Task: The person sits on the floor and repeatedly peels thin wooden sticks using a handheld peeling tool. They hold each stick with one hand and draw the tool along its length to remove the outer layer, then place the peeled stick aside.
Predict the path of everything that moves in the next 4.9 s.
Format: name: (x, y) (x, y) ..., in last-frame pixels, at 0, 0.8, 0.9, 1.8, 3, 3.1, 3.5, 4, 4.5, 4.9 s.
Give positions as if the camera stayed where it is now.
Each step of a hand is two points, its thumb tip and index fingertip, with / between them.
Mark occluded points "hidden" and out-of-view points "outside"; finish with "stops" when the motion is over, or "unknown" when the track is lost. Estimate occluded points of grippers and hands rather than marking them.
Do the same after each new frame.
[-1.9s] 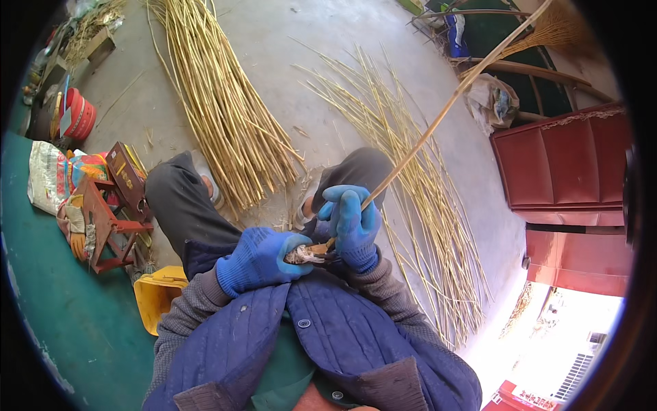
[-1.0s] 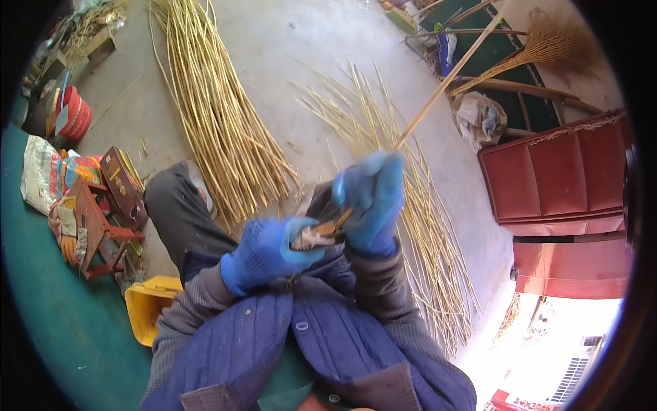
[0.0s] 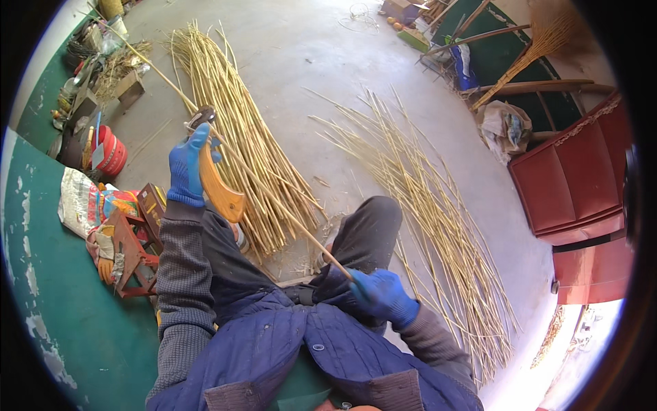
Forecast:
peeling tool with curved wooden handle: (208, 170) (195, 172) (177, 172) (107, 183) (233, 200) (231, 202) (248, 192) (209, 170) (205, 168) (214, 169)
thin wooden stick: (221, 141) (221, 164) (221, 178) (261, 213) (441, 260) hidden hidden hidden hidden hidden
left hand: (205, 128)/(210, 132) (188, 134)/(194, 138) (169, 136)/(176, 141) (97, 163)/(103, 161) (249, 174)/(253, 171) (250, 178)/(253, 178) (260, 164)/(259, 164) (204, 140)/(215, 144) (204, 149)/(215, 167) (217, 156)/(224, 163)
right hand: (353, 289)/(350, 275) (353, 287)/(345, 272) (371, 300)/(363, 284) (414, 294)/(408, 289) (460, 305)/(464, 303) (447, 303)/(451, 301) (415, 244)/(417, 244) (324, 171)/(325, 173) (271, 197)/(278, 197) (269, 192)/(275, 194)

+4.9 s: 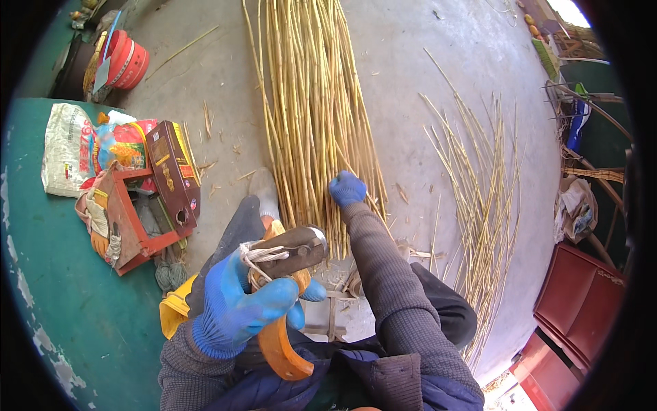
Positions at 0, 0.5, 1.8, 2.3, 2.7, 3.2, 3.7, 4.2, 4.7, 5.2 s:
peeling tool with curved wooden handle: (279, 296) (300, 289) (332, 353) (343, 399) outside outside (340, 408) (343, 405) (350, 405) (354, 407)
thin wooden stick: hidden hidden (554, 332) (544, 334) (555, 345) (549, 358) (545, 361) (530, 374) (539, 383) (537, 396)
left hand: (295, 287)/(297, 243) (323, 282)/(322, 247) (385, 349)/(388, 315) (356, 407)/(360, 391) outside/(359, 407) outside/(358, 410) outside/(356, 402) outside/(358, 397) outside/(372, 395) outside/(376, 398)
right hand: (332, 179)/(339, 182) (324, 177)/(329, 181) (551, 340)/(551, 320) (583, 332)/(589, 298) (580, 350)/(590, 318) (573, 365)/(588, 333) (571, 368)/(585, 336) (531, 385)/(536, 355) (539, 393)/(538, 368) (536, 401)/(534, 387)

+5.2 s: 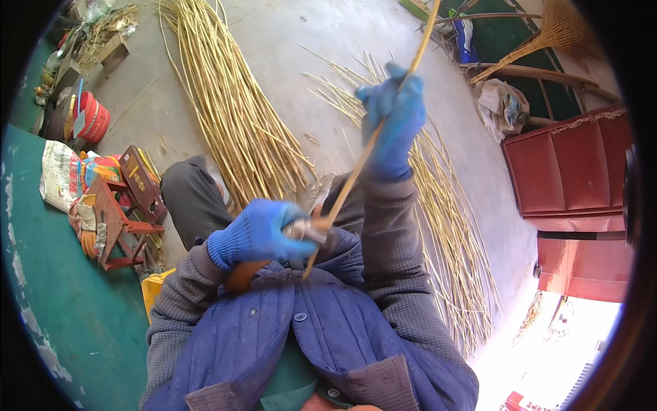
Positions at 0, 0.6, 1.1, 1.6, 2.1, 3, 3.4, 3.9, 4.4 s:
peeling tool with curved wooden handle: (289, 235) (292, 162) (201, 102) (267, 147) (179, 124) (98, 134) (47, 156) (178, 138) (213, 153)
thin wooden stick: (409, 76) (325, 46) (222, 71) (281, 117) (215, 114) (227, 173) (378, 135) (408, 165) (438, 231)
left hand: (306, 247)/(307, 219) (319, 131)/(315, 121) (201, 50)/(207, 55) (273, 105)/(272, 110) (173, 84)/(180, 89) (87, 107)/(92, 104) (37, 136)/(42, 131) (183, 102)/(190, 107) (230, 123)/(234, 130)
right hand: (419, 81)/(381, 69) (321, 170)/(327, 145) (354, 257)/(354, 246) (309, 175)/(307, 157) (363, 252)/(355, 232) (418, 265)/(419, 264) (473, 266)/(473, 266) (451, 260)/(451, 262) (456, 275)/(457, 278)

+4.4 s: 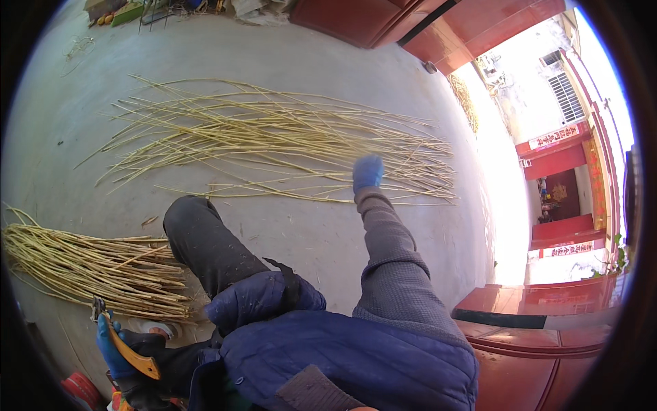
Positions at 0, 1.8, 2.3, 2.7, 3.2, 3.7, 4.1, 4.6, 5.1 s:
peeling tool with curved wooden handle: (119, 342) (94, 352) (99, 338) (159, 361) (179, 360) (153, 362) (113, 359) (120, 327) (101, 354)
thin wooden stick: hidden (86, 268) (52, 254) (46, 220) (56, 228) (58, 266) (76, 330) (82, 294) (90, 333)
left hand: (99, 316)/(106, 312) (82, 341)/(84, 334) (71, 323)/(76, 317) (155, 346)/(151, 330) (189, 351)/(174, 340) (144, 343)/(139, 334) (73, 342)/(79, 330) (82, 304)/(87, 293) (67, 345)/(68, 332)
right hand: (359, 164)/(362, 163) (132, 280)/(139, 276) (96, 277)/(105, 276) (70, 248)/(70, 248) (69, 252)/(70, 251) (134, 319)/(122, 302) (182, 338)/(182, 332) (198, 303)/(178, 293) (242, 310)/(236, 305)

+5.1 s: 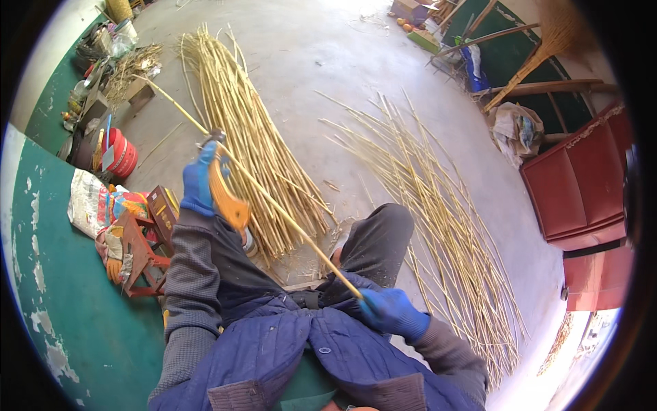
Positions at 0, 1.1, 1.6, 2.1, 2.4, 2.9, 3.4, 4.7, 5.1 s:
peeling tool with curved wooden handle: (219, 185) (238, 208) (142, 191) (144, 200) (237, 205) (249, 211) (292, 228) (182, 188) (187, 185)
thin wooden stick: (241, 170) (274, 199) (268, 218) (402, 186) (429, 220) (461, 265) hidden hidden hidden
left hand: (210, 143)/(219, 141) (231, 165)/(239, 169) (130, 166)/(136, 167) (137, 171)/(145, 169) (244, 170)/(251, 177) (266, 187)/(267, 192) (312, 222)/(309, 215) (168, 166)/(191, 162) (174, 169)/(198, 170)
right hand: (360, 303)/(361, 297) (321, 256)/(316, 234) (395, 297)/(391, 287) (452, 269)/(454, 262) (454, 268)/(454, 266) (470, 308)/(474, 303) (376, 219)/(378, 199) (275, 217)/(282, 216) (276, 213)/(283, 215)

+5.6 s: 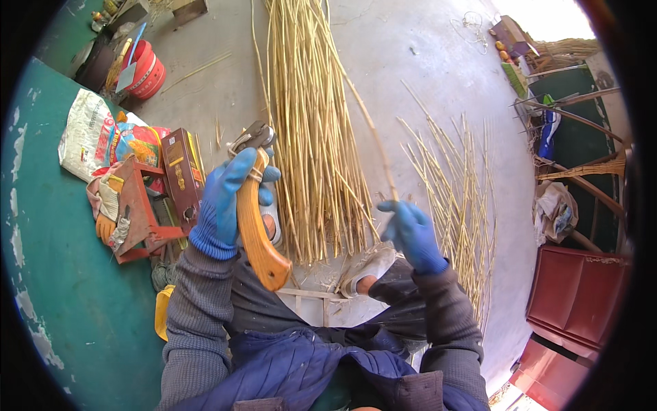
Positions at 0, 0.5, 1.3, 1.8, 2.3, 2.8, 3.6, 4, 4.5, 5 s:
peeling tool with curved wooden handle: (249, 209) (278, 198) (293, 191) (346, 315) (347, 363) (339, 350) (355, 340) (363, 323) (256, 194) (317, 253)
thin wooden stick: (361, 106) (358, 169) (485, 246) (546, 261) (543, 273) (497, 266) (493, 254) (444, 183) (327, 220) (356, 234)
left hand: (246, 152)/(264, 156) (280, 142)/(290, 143) (306, 146)/(308, 140) (389, 304)/(386, 281) (372, 372)/(373, 343) (367, 353)/(365, 328) (382, 345)/(378, 323) (404, 306)/(400, 285) (268, 136)/(272, 135) (347, 212)/(339, 196)
right hand: (399, 207)/(384, 212) (397, 251)/(375, 242) (512, 377)/(514, 373) (497, 329)/(477, 324) (529, 298)/(498, 286) (435, 328)/(402, 323) (417, 326)/(413, 311) (393, 311)/(393, 299) (410, 382)/(411, 375) (379, 322)/(386, 317)

